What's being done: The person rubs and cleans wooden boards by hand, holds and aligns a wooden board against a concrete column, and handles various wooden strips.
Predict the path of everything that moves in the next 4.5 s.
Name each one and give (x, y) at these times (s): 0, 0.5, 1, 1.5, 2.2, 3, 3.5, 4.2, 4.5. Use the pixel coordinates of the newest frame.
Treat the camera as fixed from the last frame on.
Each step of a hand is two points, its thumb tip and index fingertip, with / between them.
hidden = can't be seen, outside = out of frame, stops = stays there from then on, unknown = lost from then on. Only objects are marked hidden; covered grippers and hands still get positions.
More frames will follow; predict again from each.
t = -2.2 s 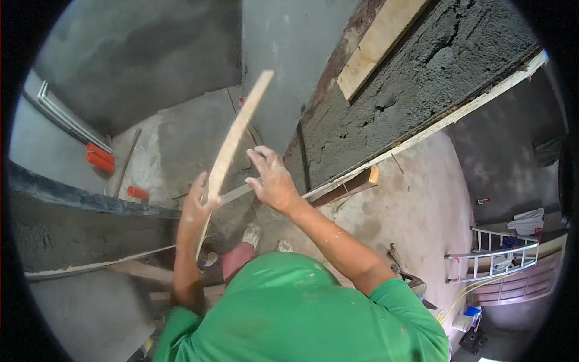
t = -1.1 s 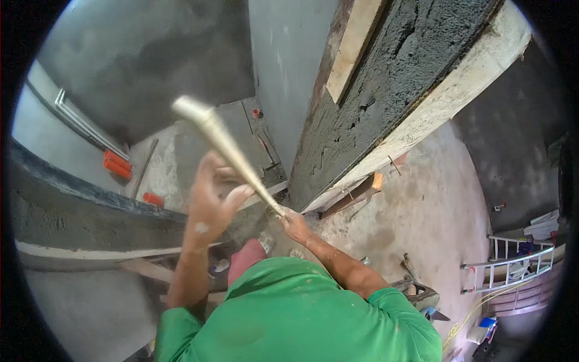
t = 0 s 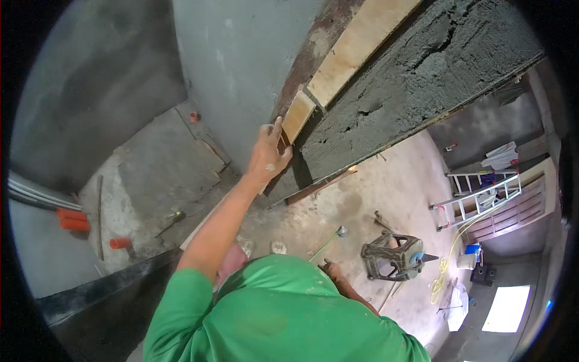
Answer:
light plywood strip: (282, 147) (284, 140) (287, 134) (285, 133) (227, 141) (191, 171) (189, 174) (224, 173) (238, 164)
left hand: (287, 148)/(278, 118) (287, 147)/(282, 114) (288, 144)/(284, 110) (290, 140)/(282, 120) (207, 103)/(201, 99) (157, 118)/(164, 111) (151, 116)/(161, 111) (160, 113)/(159, 111) (214, 138)/(208, 124)
right hand: (318, 266)/(324, 261) (321, 257)/(328, 252) (321, 261)/(327, 258) (322, 257)/(326, 253) (298, 233)/(310, 211) (258, 218)/(211, 219) (295, 222)/(219, 219) (301, 231)/(297, 227) (309, 252)/(309, 243)

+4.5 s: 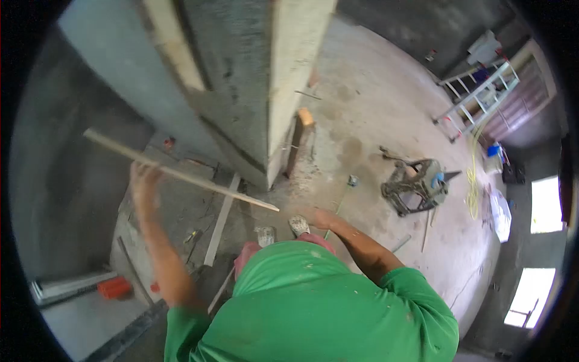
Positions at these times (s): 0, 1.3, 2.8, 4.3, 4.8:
light plywood strip: (185, 177) (216, 142) (211, 139) (205, 133) (207, 138)
left hand: (152, 169)/(146, 159) (223, 145)/(207, 133) (218, 138)/(200, 122) stops
right hand: (307, 224)/(304, 214) (336, 244)/(336, 241) (332, 236)/(328, 234) (329, 237)/(325, 236) (328, 240)/(329, 236)

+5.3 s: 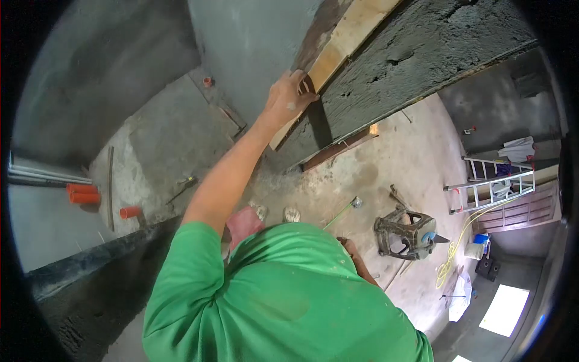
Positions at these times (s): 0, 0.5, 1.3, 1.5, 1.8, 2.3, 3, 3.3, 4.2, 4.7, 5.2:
light plywood strip: (305, 95) (308, 103) (326, 101) (326, 102) (325, 108) (318, 193) (426, 233) (432, 253) (427, 248) (415, 249) (407, 263)
long pale wooden strip: (394, 275) (394, 275) (394, 275) (394, 275) (394, 275) (394, 275) (394, 275) (394, 275) (394, 275) (394, 275) (406, 256)
left hand: (314, 96)/(306, 81) (316, 96)/(313, 87) (330, 102)/(322, 94) (329, 101)/(323, 94) (327, 103)/(322, 98) (306, 191)/(311, 175) (424, 238)/(429, 229) (429, 254)/(434, 251) (425, 250)/(427, 246) (414, 253)/(414, 248) (415, 267)/(411, 264)
right hand: (333, 243)/(333, 240) (331, 246)/(336, 239) (324, 258)/(326, 253) (322, 257)/(325, 253) (322, 255)/(323, 254) (331, 274)/(330, 277) (334, 301)/(331, 302) (323, 313)/(318, 314) (419, 303)/(416, 303) (418, 297)/(416, 297) (404, 289)/(403, 290)

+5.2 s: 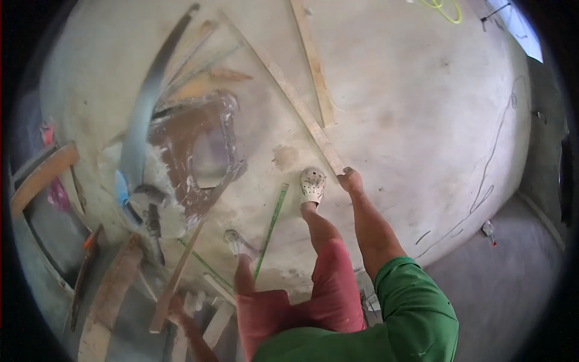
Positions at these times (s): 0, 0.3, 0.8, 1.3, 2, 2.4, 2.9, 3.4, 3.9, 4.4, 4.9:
light plywood strip: (176, 276) (188, 280) (189, 312) (199, 341) outside outside outside outside outside outside outside
long pale wooden strip: (288, 91) (287, 86) (283, 99) (338, 224) (323, 341) (340, 340) (360, 345) (360, 343) (367, 359) outside outside
left hand: (171, 300)/(167, 295) (183, 311)/(179, 306) (186, 322)/(185, 317) (183, 355)/(180, 350) outside outside outside outside outside outside outside
right hand: (339, 176)/(345, 170) (331, 159)/(338, 153) (332, 191)/(333, 186) (386, 313)/(356, 310) outside outside outside outside outside outside outside

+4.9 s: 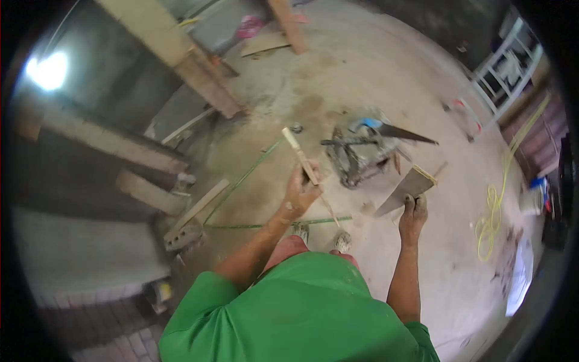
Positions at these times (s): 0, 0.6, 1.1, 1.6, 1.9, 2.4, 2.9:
light plywood strip: (312, 176) (142, 170) (99, 153) (120, 106) (120, 104) (131, 102) (126, 103)
long pale wooden strip: (403, 193) (179, 177) (140, 153) (172, 78) (170, 73) (154, 86) (155, 81)
left hand: (322, 187)/(315, 166) (151, 167)/(148, 156) (89, 145)/(85, 147) (113, 100)/(111, 103) (113, 97)/(112, 99) (127, 94)/(129, 98) (121, 100)/(124, 101)
right hand: (407, 197)/(407, 192) (180, 174)/(178, 164) (173, 151)/(169, 132) (184, 85)/(186, 75) (180, 79)/(184, 72) (158, 84)/(160, 78) (162, 70)/(165, 65)

